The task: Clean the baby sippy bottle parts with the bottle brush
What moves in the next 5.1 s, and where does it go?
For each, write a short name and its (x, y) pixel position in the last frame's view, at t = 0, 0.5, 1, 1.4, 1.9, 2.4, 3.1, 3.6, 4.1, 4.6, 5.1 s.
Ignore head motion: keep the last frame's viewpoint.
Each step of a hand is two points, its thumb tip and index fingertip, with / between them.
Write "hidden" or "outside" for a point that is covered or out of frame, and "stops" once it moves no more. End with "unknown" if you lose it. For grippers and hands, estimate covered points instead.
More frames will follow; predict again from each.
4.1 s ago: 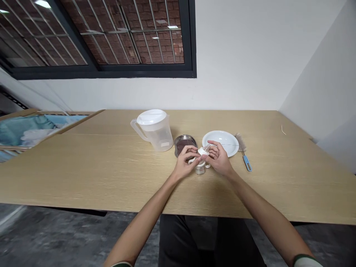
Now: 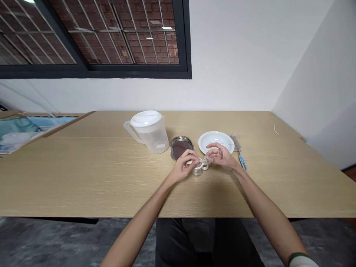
clear silicone spout: (208, 158) (213, 154) (221, 148) hidden hidden hidden hidden hidden hidden hidden hidden
clear straw with round disc: (203, 160) (201, 157) (201, 156) (201, 156) (202, 158) (223, 142) (215, 146) (210, 147) (211, 148) (205, 143) (212, 144)
left hand: (199, 162)/(200, 163) (199, 163)/(200, 163) (199, 161)/(200, 162) (198, 161)/(200, 161) (200, 163)/(201, 160) (202, 170)/(198, 152) (201, 166)/(199, 155) (202, 169)/(199, 154) (202, 169)/(199, 155) (178, 158)/(181, 158) (180, 154)/(183, 158)
right hand: (209, 161)/(208, 149) (214, 155)/(213, 143) (220, 150)/(220, 141) (213, 149)/(215, 144) (200, 162)/(202, 155) (227, 141)/(226, 136) (212, 146)/(215, 141) (212, 149)/(206, 145) (210, 147)/(207, 146) (207, 143)/(206, 145) (213, 144)/(214, 147)

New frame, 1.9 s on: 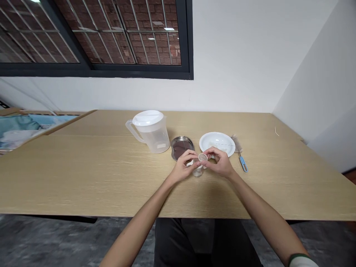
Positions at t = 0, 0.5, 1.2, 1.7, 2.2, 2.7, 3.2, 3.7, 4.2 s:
clear straw with round disc: (203, 158) (224, 143) (216, 147) (211, 148) (211, 148) (205, 144) (213, 144) (208, 144) hidden
left hand: (200, 163)/(201, 160) (203, 170)/(199, 152) (202, 167)/(200, 156) (203, 169)/(200, 155) (202, 170)/(200, 155) (179, 158)/(182, 158) (181, 154)/(184, 158) (182, 154)/(184, 157) (199, 176)/(195, 159)
right hand: (201, 163)/(203, 156) (228, 142)/(227, 137) (213, 146)/(215, 141) (212, 150)/(207, 145) (211, 148)/(208, 147) (207, 144)/(207, 146) (214, 145)/(214, 148) (209, 143)/(211, 145) (254, 122)/(255, 132)

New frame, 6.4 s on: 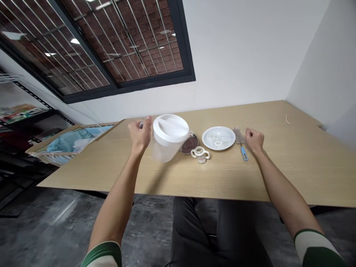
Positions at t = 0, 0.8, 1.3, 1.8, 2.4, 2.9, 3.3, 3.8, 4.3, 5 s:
translucent pitcher with white lid: (168, 139) (176, 142) (178, 140) (176, 140) (175, 144) (164, 146) (175, 138) (187, 130) (195, 128) (194, 125)
left hand: (150, 118)/(145, 131) (185, 127)/(174, 130) (190, 126)/(179, 129) (184, 127)/(174, 129) (170, 126)/(163, 134) (138, 128)/(138, 140) unknown

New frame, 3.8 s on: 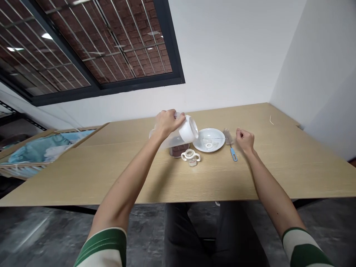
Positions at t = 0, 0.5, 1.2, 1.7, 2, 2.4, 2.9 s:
translucent pitcher with white lid: (176, 133) (185, 131) (183, 129) (197, 135) (201, 125) (183, 129) (199, 134)
left hand: (182, 115)/(175, 121) (200, 118)/(191, 117) (197, 114)/(189, 116) (211, 120)/(202, 121) (214, 110)/(205, 111) (195, 112)/(188, 114) (213, 118)/(204, 119)
right hand: (238, 130)/(241, 139) (239, 129)/(242, 138) (236, 129)/(240, 138) (236, 129)/(240, 138) (236, 128)/(240, 138) (240, 127)/(238, 130) (235, 130)/(238, 139)

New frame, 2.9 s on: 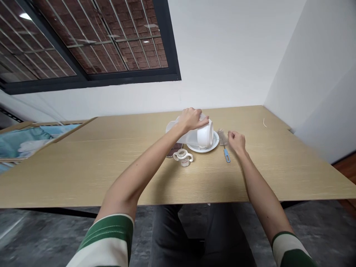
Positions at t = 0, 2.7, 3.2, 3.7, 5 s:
translucent pitcher with white lid: (192, 133) (131, 138) stops
bottle brush with blue handle: (224, 146) (224, 146) (224, 146) (224, 146) (229, 129)
left hand: (207, 118)/(198, 119) (102, 123)/(105, 133) unknown
right hand: (229, 132)/(231, 140) (230, 133)/(233, 140) (230, 132)/(232, 140) (229, 142)/(232, 147) (234, 133)/(233, 137)

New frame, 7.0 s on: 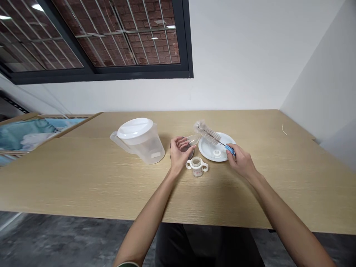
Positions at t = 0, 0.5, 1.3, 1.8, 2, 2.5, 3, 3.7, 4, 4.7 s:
bottle brush with blue handle: (217, 140) (216, 141) (215, 139) (214, 140) (211, 145) (214, 141) (212, 143) stops
left hand: (195, 147)/(181, 139) (194, 146)/(183, 137) (189, 140)/(189, 143) (189, 141)/(188, 144) (188, 141)/(188, 143) (192, 143)/(190, 140) (194, 145)/(187, 138) (195, 147)/(186, 138) (193, 146)/(183, 136) (190, 144)/(186, 135)
right hand: (228, 152)/(226, 146) (227, 152)/(225, 146) (225, 154)/(223, 146) (224, 154)/(222, 147) (221, 157)/(219, 151) (228, 151)/(223, 149) (225, 154)/(220, 146) stops

